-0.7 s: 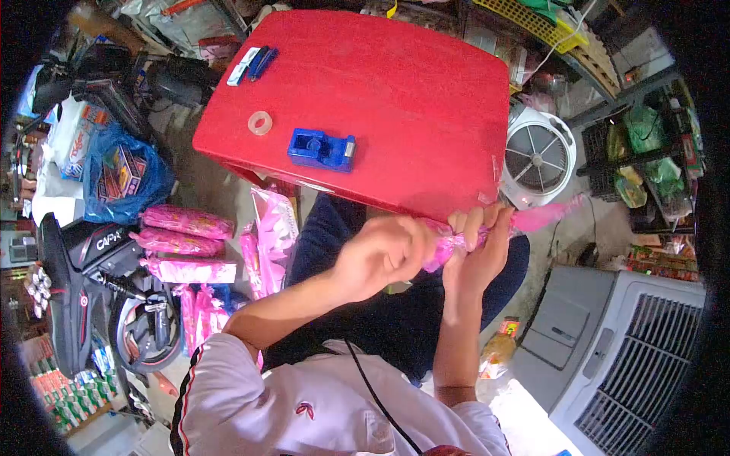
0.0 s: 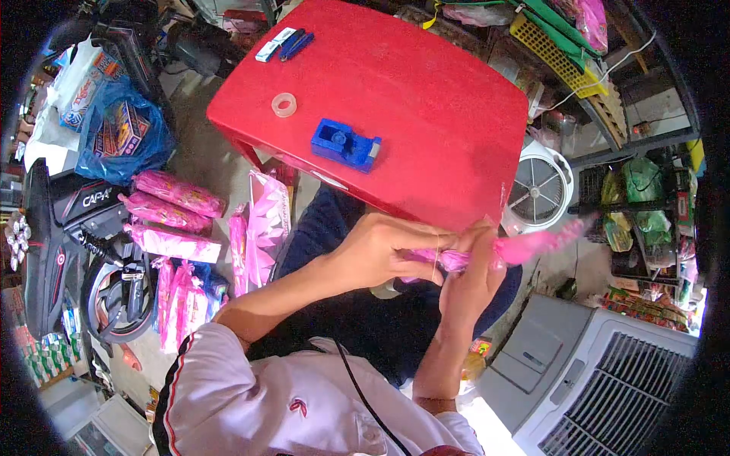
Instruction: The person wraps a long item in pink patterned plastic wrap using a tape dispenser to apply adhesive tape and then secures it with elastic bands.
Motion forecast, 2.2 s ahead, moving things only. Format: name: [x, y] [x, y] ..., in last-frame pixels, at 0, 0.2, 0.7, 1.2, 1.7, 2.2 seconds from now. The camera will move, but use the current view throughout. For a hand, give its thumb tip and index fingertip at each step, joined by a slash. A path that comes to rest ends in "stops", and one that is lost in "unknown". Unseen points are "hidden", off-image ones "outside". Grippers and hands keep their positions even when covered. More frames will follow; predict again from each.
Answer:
long item wrapped in pink patterned plastic: [498, 251] [482, 248] [471, 243] [440, 248] [436, 253] [425, 255]
thin elastic band: [437, 259] [437, 242] hidden hidden hidden hidden
left hand: [432, 283]/[449, 238] [426, 270]/[439, 239] [429, 255]/[440, 235] [411, 265]/[413, 254] [399, 289]/[401, 269] [405, 279]/[402, 261]
right hand: [491, 230]/[469, 246] [460, 226]/[450, 231] [459, 241]/[523, 212] [430, 264]/[434, 250] [425, 287]/[421, 272] [421, 291]/[419, 275]

